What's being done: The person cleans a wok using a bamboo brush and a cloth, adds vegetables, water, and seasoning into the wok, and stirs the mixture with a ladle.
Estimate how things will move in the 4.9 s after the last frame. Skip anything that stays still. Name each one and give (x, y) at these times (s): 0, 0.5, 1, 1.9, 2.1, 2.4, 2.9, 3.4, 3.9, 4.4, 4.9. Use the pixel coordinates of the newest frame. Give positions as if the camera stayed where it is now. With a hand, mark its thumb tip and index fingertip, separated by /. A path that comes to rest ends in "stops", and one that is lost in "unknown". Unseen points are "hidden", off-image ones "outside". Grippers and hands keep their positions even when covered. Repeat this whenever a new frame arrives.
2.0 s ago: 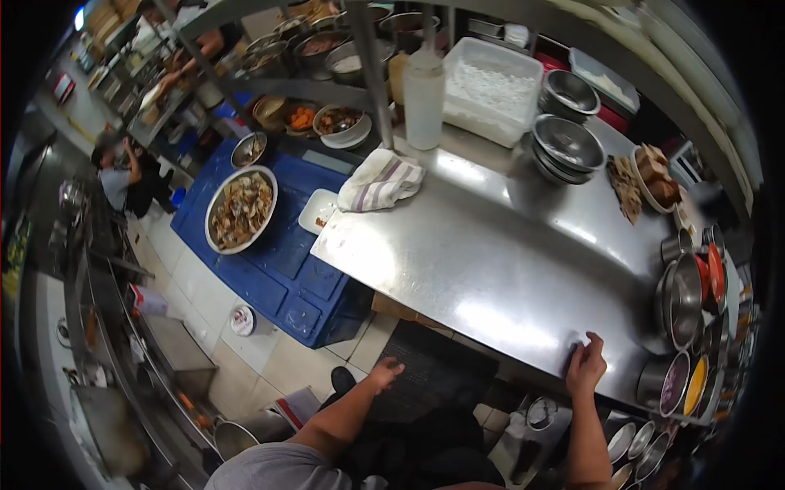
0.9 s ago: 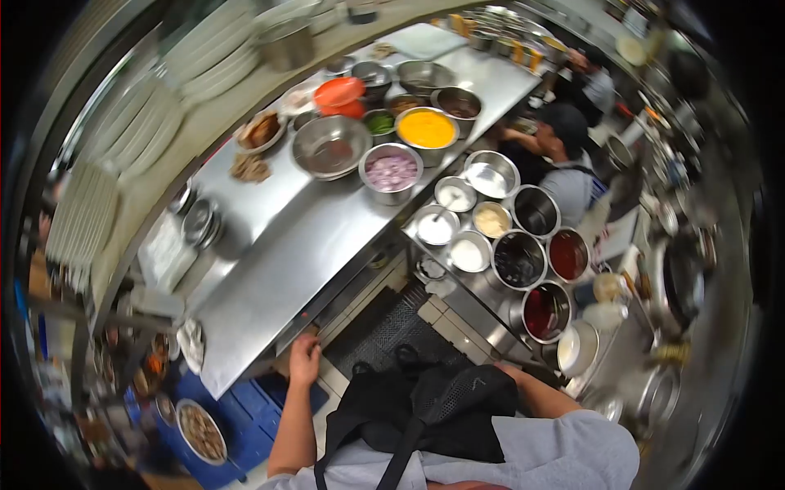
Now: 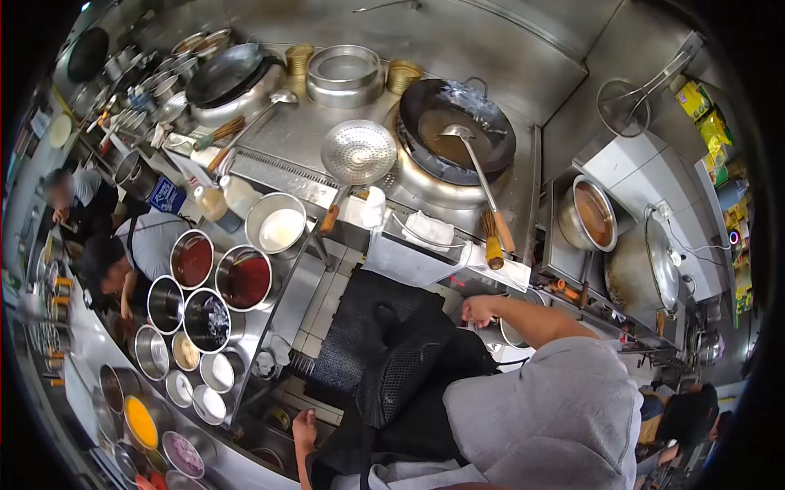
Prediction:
steel ladle with wooden handle: (481, 178) (484, 162) (465, 142) (466, 89) (463, 85) (464, 81) (443, 75) (459, 79) (486, 85) (491, 105) (468, 108)
bamboo brush with yellow handle: (492, 241) (492, 241) (494, 228) (474, 135) (465, 136) (451, 134) (452, 135) (467, 133) (481, 129) (532, 119) (487, 104)
left hand: (311, 407)/(311, 409) (368, 272)/(366, 269) (474, 163)/(476, 144) (471, 38)/(467, 37) (470, 37)/(467, 37) (474, 33)/(471, 33) (445, 21)/(444, 21) (467, 29)/(464, 30) (504, 49)/(503, 47) (471, 138)/(468, 128) (433, 133)/(433, 128)
right hand: (465, 318)/(464, 317) (500, 216)/(501, 185) (505, 173)/(495, 170) (504, 140)/(506, 128) (496, 133)/(493, 131) (475, 137)/(470, 126) (475, 132)/(476, 132) (490, 130)/(490, 132) (507, 130)/(506, 130) (553, 129)/(556, 109) (508, 127)/(515, 99)

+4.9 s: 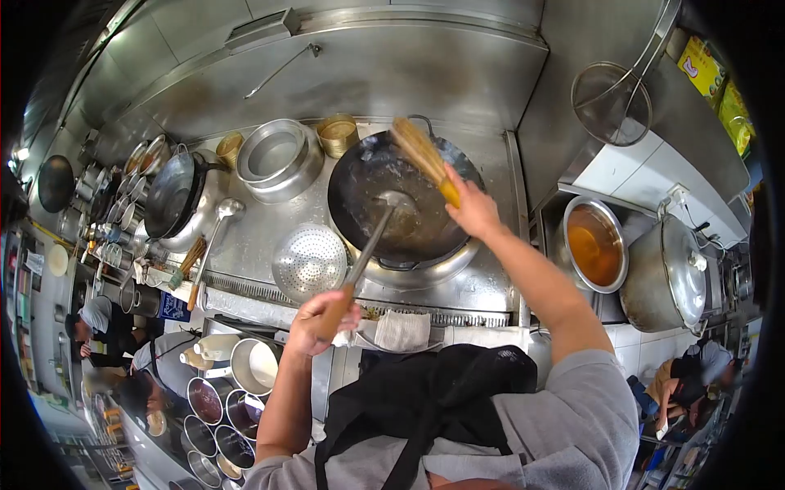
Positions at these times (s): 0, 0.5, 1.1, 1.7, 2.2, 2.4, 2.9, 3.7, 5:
steel ladle with wooden handle: (369, 249) (347, 246) (355, 203) (330, 226) (356, 211) (376, 220) (434, 336) (510, 303) (510, 303)
bamboo brush with yellow handle: (427, 162) (501, 108) (515, 189) (583, 124) (516, 193) (472, 200) (536, 318) (528, 375) (443, 233)
small white cloth: (341, 327) (341, 327) (341, 327) (341, 327) (341, 327) (341, 327) (341, 327) (341, 327) (382, 292)
left hand: (334, 306)/(338, 288) (301, 275)/(288, 271) (331, 248)/(323, 248) (313, 271)/(304, 277) (335, 272)/(326, 280) (345, 282)/(337, 288) (414, 394)/(419, 380) (444, 343)/(446, 328) (373, 280)/(378, 281)
right hand: (453, 206)/(451, 162) (513, 164)/(537, 113) (532, 241)/(539, 192) (577, 188)/(609, 143) (497, 252)/(530, 210) (483, 257)/(499, 207) (530, 357)/(550, 325) (524, 408)/(541, 381) (454, 225)/(451, 218)

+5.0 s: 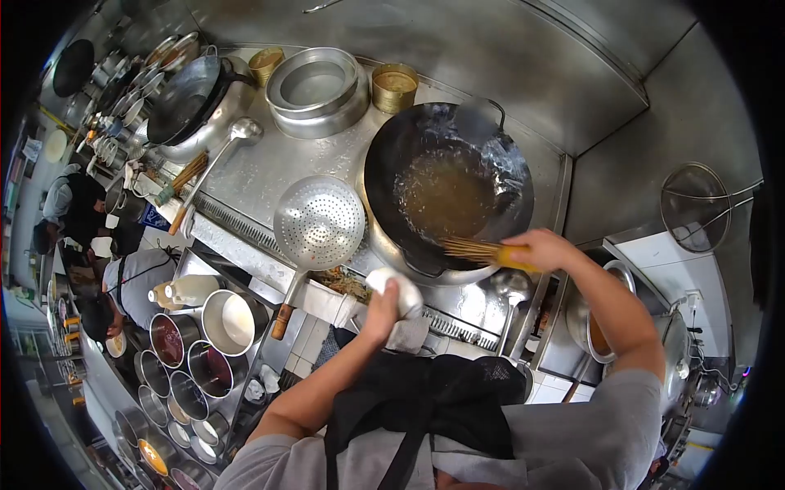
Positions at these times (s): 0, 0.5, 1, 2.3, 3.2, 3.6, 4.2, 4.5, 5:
black wok: (448, 186) (447, 193) (444, 188) (445, 184) (432, 199) (436, 197) (488, 204) (499, 246) (447, 192)
bamboo brush with yellow handle: (488, 254) (491, 223) (483, 232) (454, 191) (513, 250) (546, 297) (515, 280) (502, 299) (618, 170)
small white cloth: (397, 292) (370, 219) (372, 223) (373, 227) (342, 230) (343, 202) (406, 211) (371, 284) (397, 257)
left hand: (394, 278)/(396, 276) (372, 221)/(362, 207) (388, 220)/(361, 208) (383, 231)/(380, 219) (353, 232)/(352, 220) (352, 213)/(342, 195) (408, 226)/(403, 189) (372, 296)/(375, 253) (411, 254)/(401, 248)
right hand: (505, 252)/(501, 239) (507, 228)/(510, 218) (507, 248)/(510, 233) (462, 200)/(470, 195) (530, 265)/(535, 247) (553, 310)/(559, 301) (521, 286)/(518, 283) (504, 304)/(501, 302) (602, 182)/(610, 173)

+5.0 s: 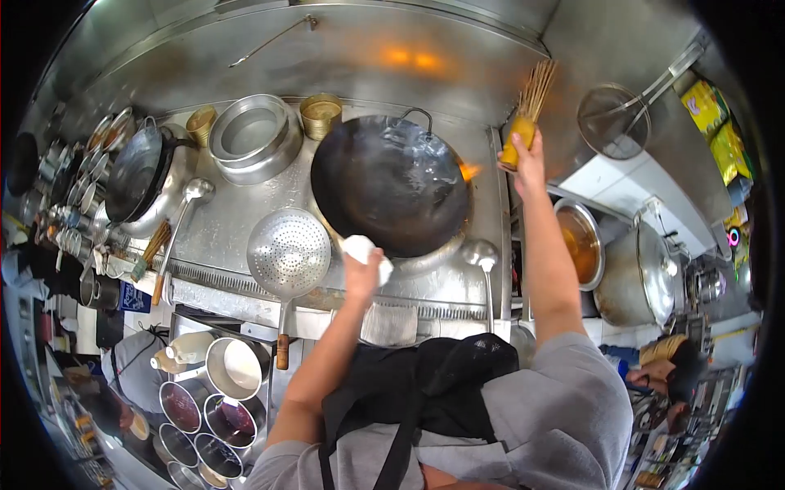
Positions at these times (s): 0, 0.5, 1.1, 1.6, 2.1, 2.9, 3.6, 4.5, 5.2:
bamboo brush with yellow handle: (526, 116) (442, 184) (432, 185) (351, 207) (379, 182) (424, 187) (474, 312) hidden hidden
small white cloth: (365, 255) (384, 256) (383, 257) (380, 258) (380, 259) (382, 259) (320, 323) stops
left hand: (377, 248)/(367, 246) (392, 250)/(385, 250) (390, 253)/(379, 250) (386, 254)/(380, 246) (386, 253)/(382, 251) (387, 256)/(382, 251) (341, 340)/(335, 312) outside unknown
right hand: (515, 131)/(521, 123) (449, 191)/(454, 182) (436, 184)/(445, 176) (370, 221)/(367, 205) (390, 197)/(399, 186) (437, 193)/(439, 183) (478, 326)/(486, 311) (431, 303)/(416, 280) (334, 439)/(315, 435)

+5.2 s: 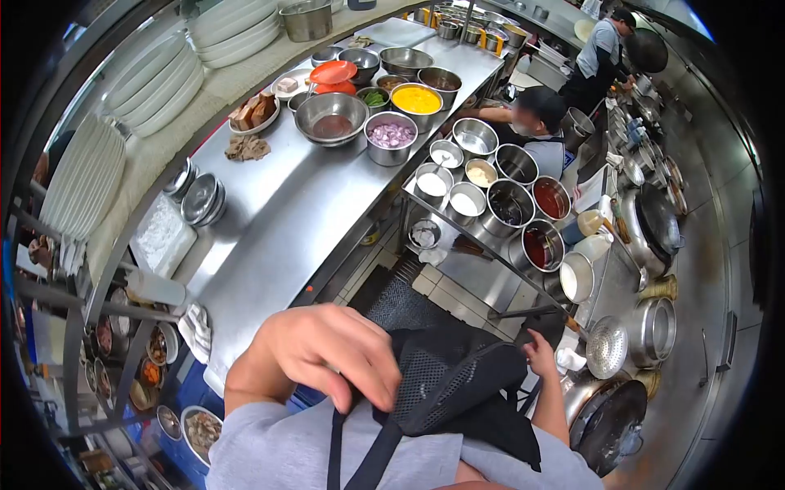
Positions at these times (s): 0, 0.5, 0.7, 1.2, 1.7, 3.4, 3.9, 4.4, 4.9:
steel ladle with wooden handle: hidden hidden hidden hidden hidden (496, 453) (504, 478) outside (648, 410)
small steel bowl: hidden hidden hidden (266, 139) (266, 139) (269, 160) (539, 340) (663, 418) (648, 351)
chopped broccoli and carrots: hidden hidden hidden (268, 137) (268, 137) (265, 164) (509, 318) (630, 424) (615, 433)
left hand: (343, 409)/(385, 397) (341, 280)/(344, 271) (352, 282)/(353, 275) (355, 332)/(355, 328) (360, 375)/(360, 373) (274, 186)/(266, 181) (508, 322)/(509, 317) (654, 405)/(655, 403) (627, 338)/(625, 338)
right hand: (528, 342)/(533, 326) (476, 222)/(466, 208) (452, 181)/(437, 160) (443, 138)/(443, 138) (491, 119)/(484, 119) (509, 411)/(511, 409) (471, 464)/(465, 468) outside (635, 414)/(640, 418)

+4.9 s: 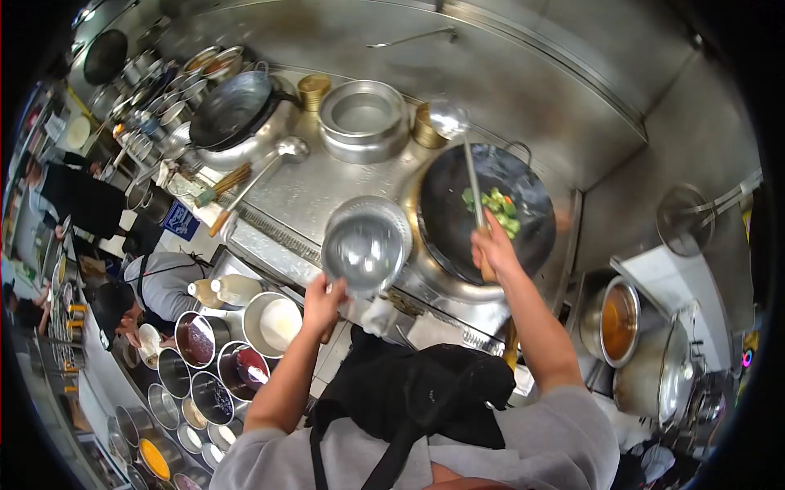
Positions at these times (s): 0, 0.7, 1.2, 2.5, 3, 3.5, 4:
steel ladle with wooden handle: (472, 184) (391, 127) (532, 217) (389, 115) (531, 203) (482, 141) (356, 120)
small steel bowl: (363, 251) (315, 238) (405, 248) (358, 255) (439, 260) (369, 260) (312, 261)
left hand: (343, 276)/(343, 275) (306, 273)/(309, 268) (378, 271)/(380, 267) (341, 285)/(343, 282) (404, 281)/(408, 278) (346, 284)/(348, 281) (303, 295)/(305, 289)
right hand: (472, 234)/(482, 207) (412, 127)/(412, 131) (550, 232)/(546, 228) (406, 119)/(407, 124) (551, 225)/(546, 212) (474, 206)/(489, 170) (362, 130)/(367, 125)

